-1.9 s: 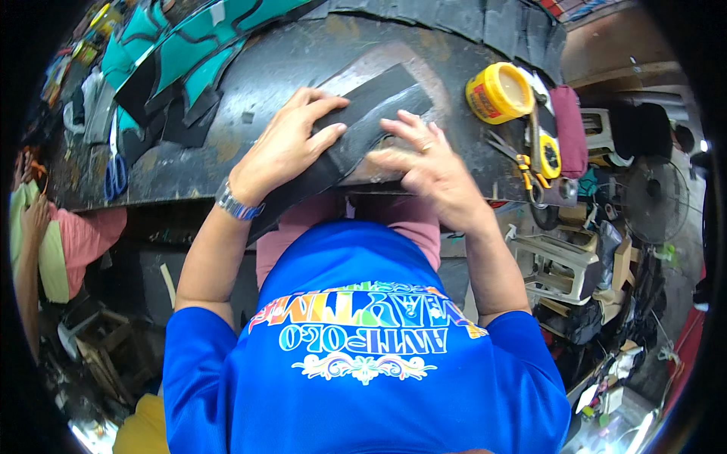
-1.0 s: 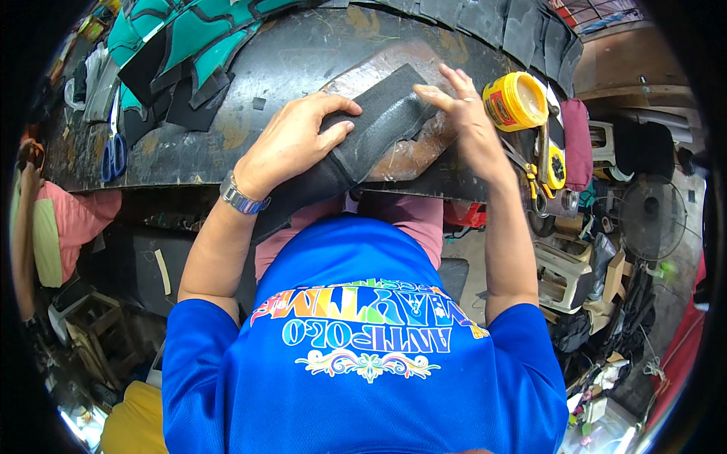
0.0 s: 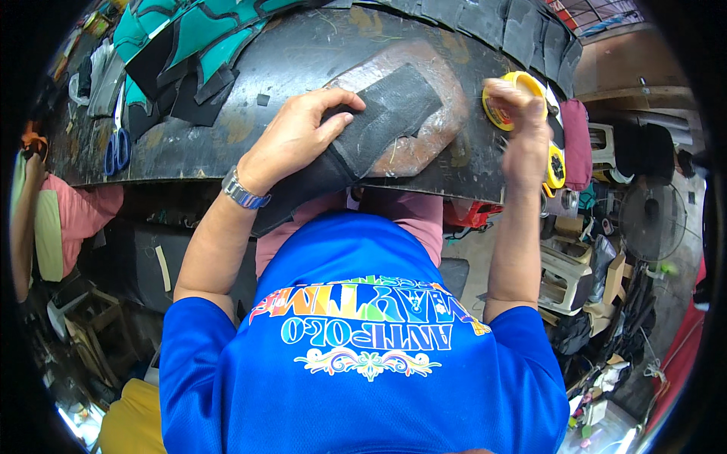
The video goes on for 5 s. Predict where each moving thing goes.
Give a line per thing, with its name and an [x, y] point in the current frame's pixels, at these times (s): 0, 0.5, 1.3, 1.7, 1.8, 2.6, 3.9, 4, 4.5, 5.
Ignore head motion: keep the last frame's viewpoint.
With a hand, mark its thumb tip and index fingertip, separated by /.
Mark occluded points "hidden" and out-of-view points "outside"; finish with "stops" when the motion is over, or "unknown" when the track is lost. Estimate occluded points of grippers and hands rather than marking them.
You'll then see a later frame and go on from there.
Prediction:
black fabric shoe upper: [346, 153] [384, 109] [412, 120] [404, 112] [407, 99] [403, 93] [409, 90] [414, 91] [411, 91] [412, 82]
left hand: [354, 118]/[363, 105] [403, 66]/[387, 74] [417, 69]/[427, 74] [419, 58]/[424, 61] [425, 49]/[421, 53] [427, 57]/[408, 52] [430, 54]/[408, 57] [427, 54]/[406, 62] [416, 59]/[401, 63] [414, 61]/[406, 60]
right hand: [539, 102]/[492, 91] [545, 82]/[546, 84] [477, 129]/[457, 72] [435, 146]/[438, 94] [433, 135]/[440, 88] [403, 149]/[404, 103] [366, 234]/[367, 183] [437, 186]/[433, 150] [555, 83]/[559, 103] [367, 155]/[381, 98]

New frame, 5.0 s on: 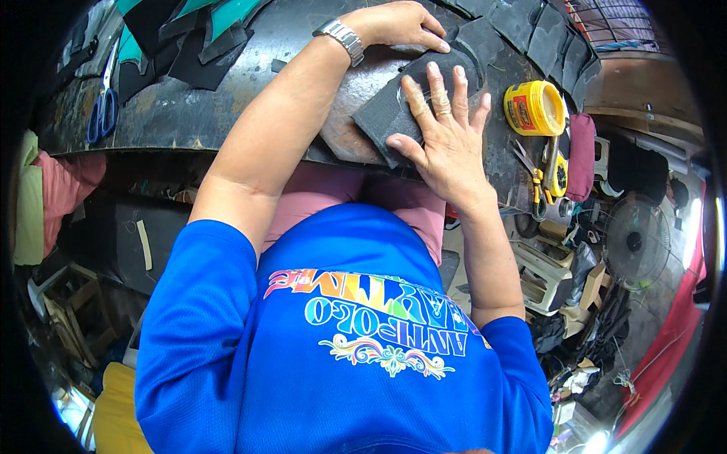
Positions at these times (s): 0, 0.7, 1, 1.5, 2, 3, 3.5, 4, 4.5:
black fabric shoe upper: [437, 70] [441, 79] [434, 83] [436, 79] [434, 79] [455, 79] [521, 30] [572, 44] [577, 60]
left hand: [444, 50]/[433, 47] [444, 49]/[431, 46] [445, 49]/[432, 47] [444, 50]/[429, 47] [444, 50]/[428, 47] [465, 56]/[466, 37] [477, 13]/outside [576, 20]/[572, 5] [566, 47]/[568, 32]
right hand: [384, 141]/[406, 83] [363, 194]/[358, 130] [392, 175]/[399, 125] [404, 164]/[421, 127] [398, 140]/[420, 95] [382, 217]/[379, 157] [513, 170]/[560, 162] [520, 159]/[543, 150] [516, 156]/[541, 149]

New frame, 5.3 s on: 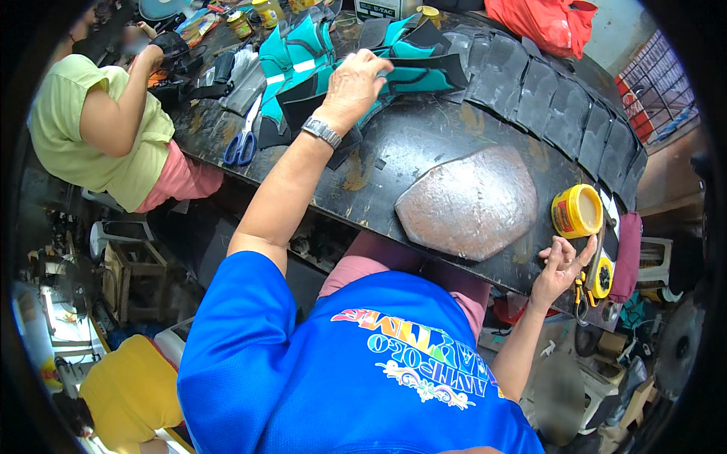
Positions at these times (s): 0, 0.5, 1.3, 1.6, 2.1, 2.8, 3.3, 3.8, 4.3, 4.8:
black and teal fabric shoe upper: [381, 77] [387, 48] [438, 196] [440, 210] [438, 210] [438, 212] [439, 212] [436, 227] stops
left hand: [388, 83]/[392, 59] [358, 11]/[362, 3] [455, 181]/[472, 157] [451, 193]/[465, 190] [481, 199]/[495, 179] [445, 188]/[455, 170] [452, 189]/[457, 169] [446, 203]/[455, 194] stops
right hand: [557, 244]/[593, 237] [563, 248]/[594, 237] [619, 186]/[620, 182] [556, 227]/[553, 259] [496, 207]/[527, 184] [461, 238]/[473, 196] [564, 219]/[538, 212] [607, 200]/[609, 223] [492, 200]/[506, 172] [468, 217]/[471, 183]

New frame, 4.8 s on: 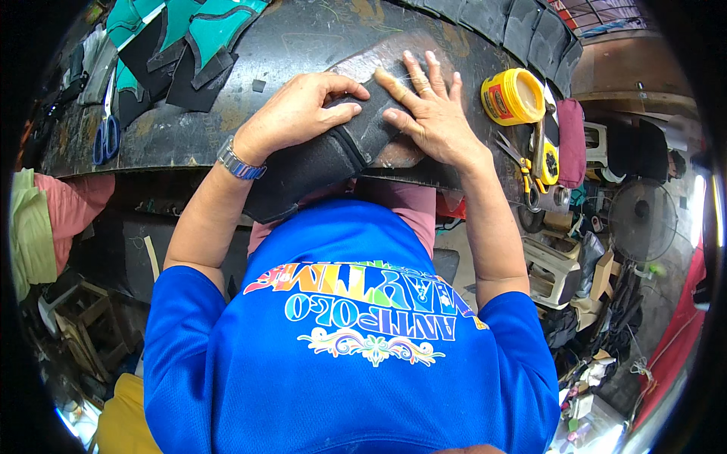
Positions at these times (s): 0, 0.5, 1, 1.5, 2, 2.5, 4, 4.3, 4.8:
black and teal fabric shoe upper: [346, 142] [355, 116] [348, 107] [354, 109] [380, 97] [414, 101] [398, 91] [416, 87] [404, 72]
left hand: [355, 109]/[363, 95] [360, 74]/[375, 63] [356, 69]/[362, 64] [367, 80]/[382, 51] [405, 72]/[391, 68] [428, 51]/[437, 55] [423, 57]/[399, 45] [458, 55]/[457, 39] [421, 38]/[435, 21]
right hand: [383, 119]/[379, 79] [510, 103]/[474, 91] [438, 75]/[440, 58] [508, 112]/[476, 99] [560, 89]/[543, 98] [473, 112]/[462, 64] [383, 174]/[379, 124] [418, 197]/[394, 165] [407, 106]/[402, 103]

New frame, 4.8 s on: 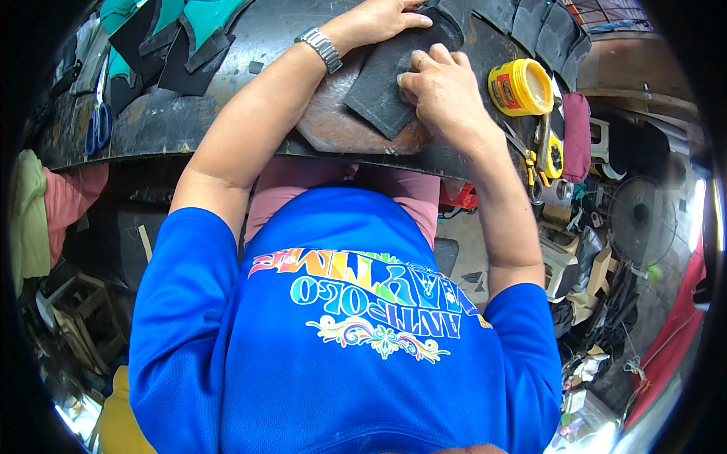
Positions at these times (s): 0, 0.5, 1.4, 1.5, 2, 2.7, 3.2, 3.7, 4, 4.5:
black and teal fabric shoe upper: [409, 57] [418, 55] [415, 53] [416, 48] [418, 45] [415, 53] stops
left hand: [428, 23]/[444, 6] [428, 23]/outside [422, 28]/[428, 1] [420, 26]/outside [413, 29]/[421, 5] stops
right hand: [412, 92]/[407, 89] [413, 113]/[412, 71] [457, 93]/[405, 66] [385, 106]/[393, 65] [366, 134]/[360, 78] [379, 146]/[370, 108] [386, 94]/[395, 56] [471, 97]/[395, 97] [417, 125]/[408, 92] [440, 122]/[424, 88]

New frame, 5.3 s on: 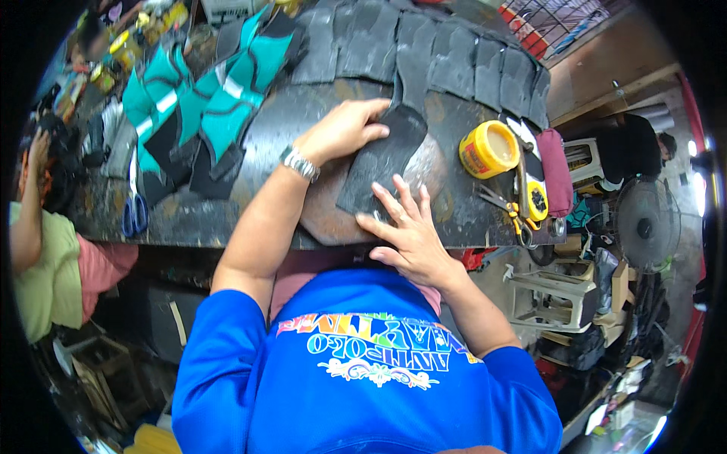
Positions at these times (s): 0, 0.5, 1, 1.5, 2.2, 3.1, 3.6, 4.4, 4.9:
black and teal fabric shoe upper: [395, 138] [460, 59] [477, 58] [482, 62] hidden hidden hidden hidden hidden
black and teal fabric shoe upper: [233, 93] [233, 93] [233, 93] [233, 93] [233, 93] [323, 159] [351, 174] [344, 203] [345, 199]
left hand: [385, 131]/[387, 107] [434, 51]/[437, 25] [470, 38]/[467, 22] [452, 92]/[455, 86] [212, 100]/[210, 90] [324, 132]/[324, 115] [361, 137]/[357, 113] [364, 186]/[384, 158] [368, 166]/[389, 146]
right hand: [367, 258]/[362, 217] [485, 202]/[513, 183] [476, 209]/[508, 190] [482, 204]/[511, 184] [444, 192]/[481, 159] [504, 169]/[493, 148] [525, 109]/[520, 119] [398, 171]/[425, 134] [402, 183]/[410, 142]

